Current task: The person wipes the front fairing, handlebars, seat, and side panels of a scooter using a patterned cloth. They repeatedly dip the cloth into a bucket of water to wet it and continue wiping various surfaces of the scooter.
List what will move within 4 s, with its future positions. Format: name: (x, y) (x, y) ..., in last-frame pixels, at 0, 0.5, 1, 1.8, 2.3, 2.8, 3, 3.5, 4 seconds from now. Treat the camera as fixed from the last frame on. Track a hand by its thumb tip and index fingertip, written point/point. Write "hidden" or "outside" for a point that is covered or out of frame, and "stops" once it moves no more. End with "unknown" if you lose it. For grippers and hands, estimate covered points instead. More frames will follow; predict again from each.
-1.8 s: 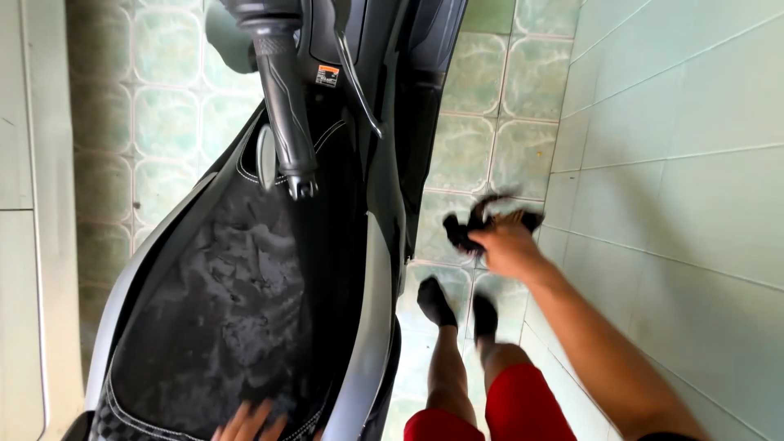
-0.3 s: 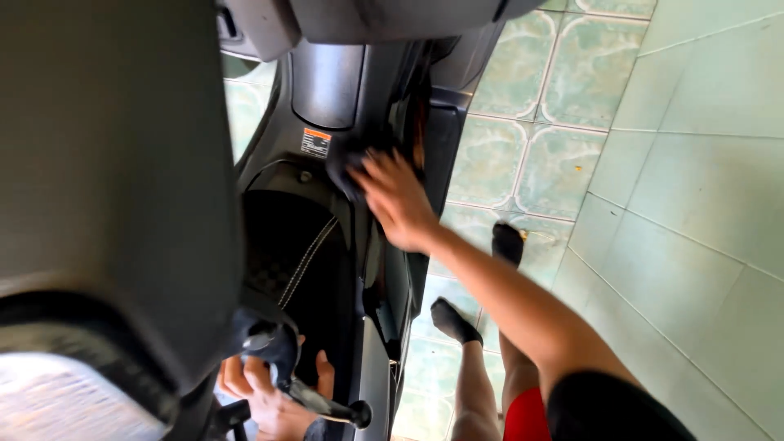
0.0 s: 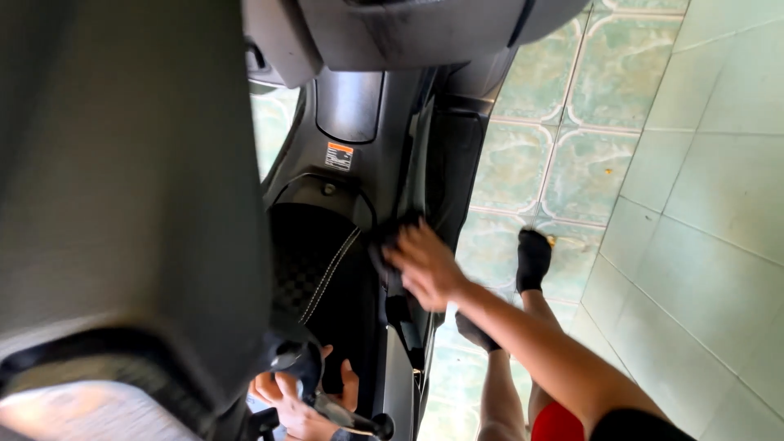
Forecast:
black patterned cloth: (392, 243) (369, 206) (439, 101) (464, 115) (456, 209) (453, 240) (455, 292) (430, 203) (454, 301)
left hand: (338, 363)/(310, 354) (344, 359)/(327, 350) (344, 359)/(326, 352) unknown
right hand: (403, 280)/(388, 251) (385, 236)/(368, 211) (421, 122)/(442, 91) (450, 153)/(445, 126) (463, 229)/(446, 218) (460, 279)/(440, 263) (458, 327)/(444, 304) (420, 220)/(435, 183) (446, 327)/(454, 297)

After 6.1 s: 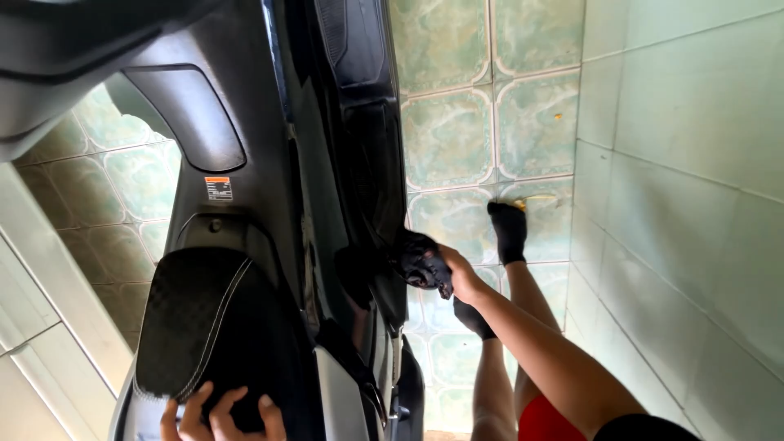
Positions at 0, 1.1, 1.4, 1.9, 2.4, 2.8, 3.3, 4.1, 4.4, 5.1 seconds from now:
black patterned cloth: (423, 262) (491, 134) hidden hidden hidden hidden hidden hidden hidden hidden
left hand: (255, 395)/(237, 401) (240, 408)/(219, 396) outside unknown
right hand: (431, 254)/(417, 258) (579, 27)/(485, 56) unknown

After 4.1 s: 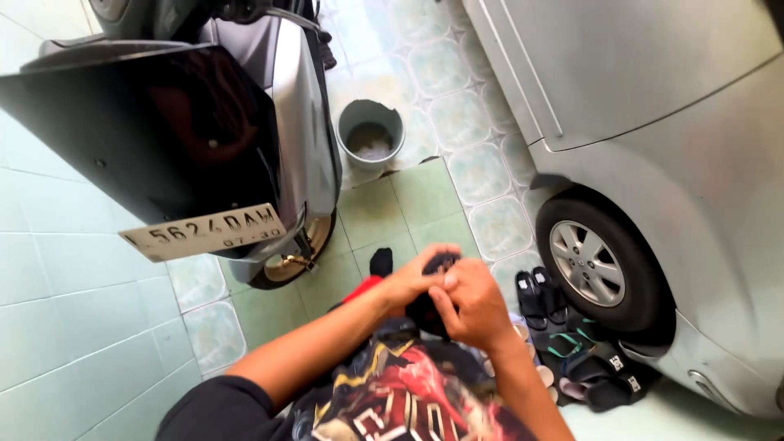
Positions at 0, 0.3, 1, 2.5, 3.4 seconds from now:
black patterned cloth: (434, 292) (442, 162) (510, 21) (383, 22) (473, 42)
left hand: (454, 283)/(463, 258) (437, 153)/(434, 125) (517, 35)/outside (375, 42)/(369, 26) (420, 94)/(400, 71)
right hand: (432, 297)/(436, 296) (454, 180)/(480, 127) (519, 42)/(464, 33) (400, 15)/(394, 9) (475, 52)/(472, 32)

